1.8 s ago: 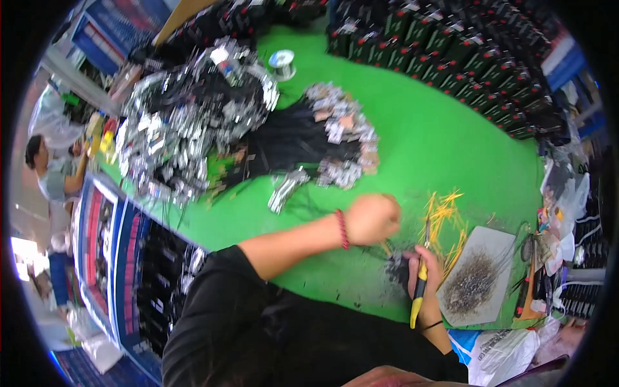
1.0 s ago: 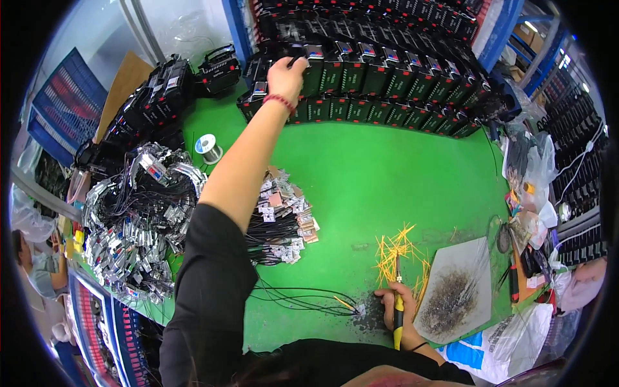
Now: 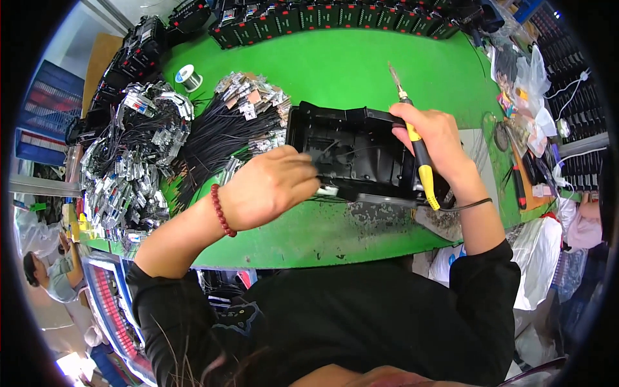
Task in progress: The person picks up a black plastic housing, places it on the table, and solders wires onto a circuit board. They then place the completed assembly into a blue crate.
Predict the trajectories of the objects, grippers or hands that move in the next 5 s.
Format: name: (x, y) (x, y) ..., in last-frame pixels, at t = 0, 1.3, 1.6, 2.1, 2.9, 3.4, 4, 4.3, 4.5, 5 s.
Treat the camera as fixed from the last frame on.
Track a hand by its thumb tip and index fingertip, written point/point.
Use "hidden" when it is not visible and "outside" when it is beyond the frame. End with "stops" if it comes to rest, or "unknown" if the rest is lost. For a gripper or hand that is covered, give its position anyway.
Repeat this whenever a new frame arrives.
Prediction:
yellow and black soldering iron: (415, 138) (384, 117) (371, 132) (389, 198) (395, 202) (397, 201) (397, 197) (392, 197) (398, 202) (393, 207)
black plastic housing: (360, 157) (326, 125) (325, 148) (317, 163) stops
left hand: (300, 198)/(315, 179) (347, 175)/(345, 171) (348, 191)/(348, 189) (357, 194)/(355, 191) (356, 195)/(353, 193) (356, 194)/(353, 194) (356, 197)/(354, 195) (356, 197)/(353, 196) (353, 193)/(351, 192) (352, 191)/(350, 190)
right hand: (399, 132)/(395, 113) (372, 102)/(367, 98) (360, 122)/(353, 119) (365, 193)/(372, 175) (371, 193)/(378, 178) (374, 193)/(379, 177) (371, 191)/(377, 171) (371, 190)/(375, 172) (375, 194)/(380, 178) (370, 198)/(375, 185)

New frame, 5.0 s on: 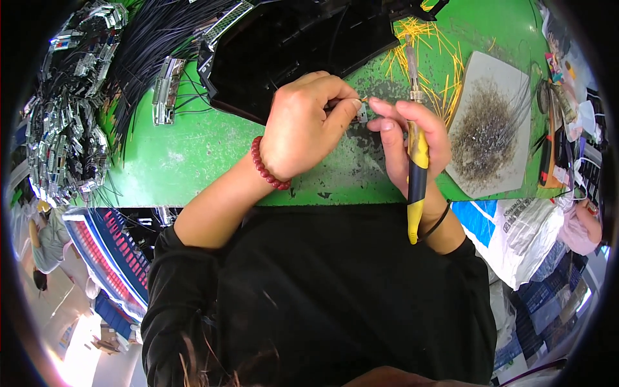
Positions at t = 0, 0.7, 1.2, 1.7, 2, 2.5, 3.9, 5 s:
yellow and black soldering iron: (418, 143) (426, 124) (417, 122) (427, 129) (416, 121) (424, 129) (516, 208) (455, 163)
left hand: (353, 102)/(350, 100) (355, 106)/(350, 103) (357, 111)/(352, 104) (358, 107)/(351, 106) (358, 112)/(351, 109) (356, 112)/(350, 109) (339, 105)/(338, 105) (347, 105)/(345, 108)
right hand: (382, 120)/(395, 101) (386, 99)/(399, 73) (372, 106)/(389, 76) (383, 106)/(401, 78) (372, 107)/(386, 77) (383, 105)/(392, 80) (513, 188)/(517, 186) (432, 149)/(440, 140)

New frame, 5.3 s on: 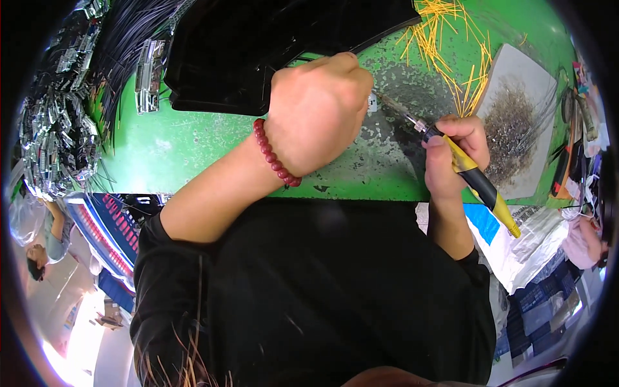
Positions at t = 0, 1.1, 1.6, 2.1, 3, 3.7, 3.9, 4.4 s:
yellow and black soldering iron: (457, 157) (453, 164) (461, 168) (451, 168) (460, 148) (445, 133) (423, 139) (423, 133)
small circuit board with wires: (372, 101) (372, 101) (372, 101) (372, 101) (372, 101) (391, 105) (391, 96) (394, 98)
right hand: (426, 138)/(439, 127) (424, 145)/(440, 134) (434, 148)/(448, 138) (420, 146)/(437, 136) (437, 140)/(468, 107) (412, 94)/(429, 73) (400, 108)/(406, 98) (402, 115)/(407, 100)

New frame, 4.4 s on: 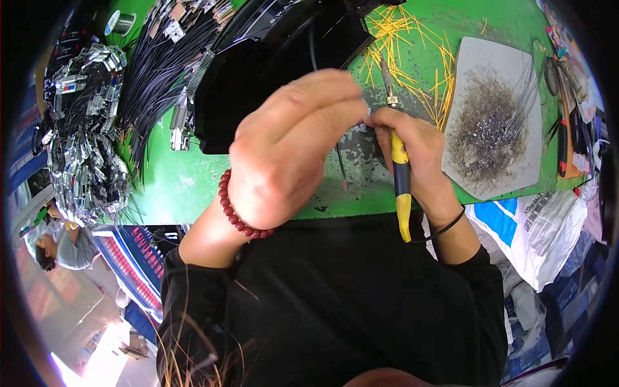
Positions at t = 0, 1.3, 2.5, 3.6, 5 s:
yellow and black soldering iron: (399, 145) (429, 149) (531, 201) (534, 194) (432, 192)
left hand: (328, 121)/(351, 102) (361, 145)/(359, 139) (342, 132)/(341, 128) (344, 133)/(339, 131) unknown
right hand: (378, 134)/(376, 119) (382, 145)/(401, 114) (526, 175)/(531, 176) (534, 171)/(534, 174) (406, 176)/(420, 167)

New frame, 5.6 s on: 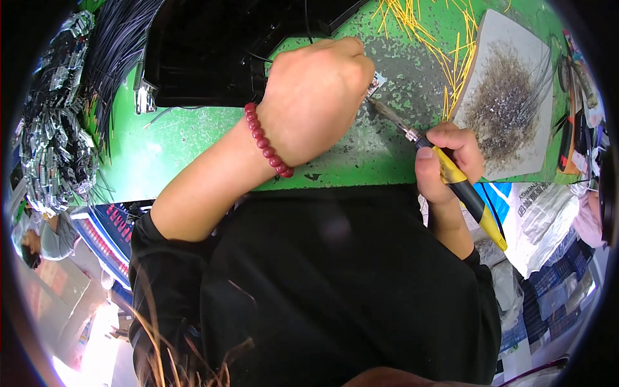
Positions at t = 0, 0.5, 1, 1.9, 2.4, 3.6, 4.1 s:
yellow and black soldering iron: (446, 166) (456, 163) (452, 136) (556, 110) (535, 136) (402, 83) (390, 92)
black plastic housing: (237, 37) (237, 37) (237, 37) (237, 37) (237, 37) (178, 295) (244, 296)
small circuit board with wires: (375, 83) (375, 83) (375, 83) (494, 25) (498, 67) hidden (280, 299)
chrome light strip: (145, 95) (145, 95) (145, 95) outside hidden hidden (216, 301)
left hand: (356, 80)/(352, 78) (358, 80)/(353, 79) (363, 81)/(357, 75) (190, 73)/(221, 31) outside (160, 317)/(161, 318) (238, 306)/(237, 309)
right hand: (418, 145)/(433, 137) (437, 152)/(457, 132) (409, 106)/(421, 86) (490, 39)/(543, 32) (499, 74)/(535, 77) (324, 51)/(312, 12) (329, 73)/(318, 27)

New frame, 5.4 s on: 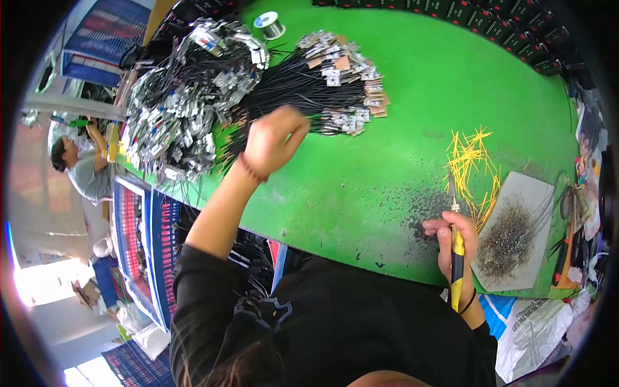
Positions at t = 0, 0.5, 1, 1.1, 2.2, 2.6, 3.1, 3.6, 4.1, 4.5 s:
yellow and black soldering iron: (457, 242) (460, 233) (420, 231) (414, 228) (520, 302) (522, 298) (498, 277) (462, 258) (449, 258) (443, 259)
small circuit board with black wire: hidden (345, 120) (398, 212) (395, 210) (403, 210) stops
short yellow wire: hidden hidden hidden hidden (461, 178) (444, 179) (400, 176) (387, 210) (389, 215) (388, 215)
short yellow wire: hidden hidden hidden hidden hidden hidden (412, 180) (364, 169) stops
left hand: (298, 128)/(300, 124) (361, 128)/(367, 123) (332, 194)/(335, 192) (329, 194)/(332, 190) (455, 176)/(458, 173) (439, 178)/(438, 174) (404, 180)/(401, 177) (373, 206)/(375, 204) (378, 214)/(377, 214) (378, 214)/(377, 215)
right hand: (440, 229)/(444, 212) (439, 220)/(448, 205) (405, 213)/(411, 202) (404, 212)/(410, 200) (520, 283)/(524, 283) (520, 280)/(524, 280) (491, 266)/(496, 260) (448, 245)/(456, 239) (431, 247)/(442, 240) (422, 249)/(436, 239)

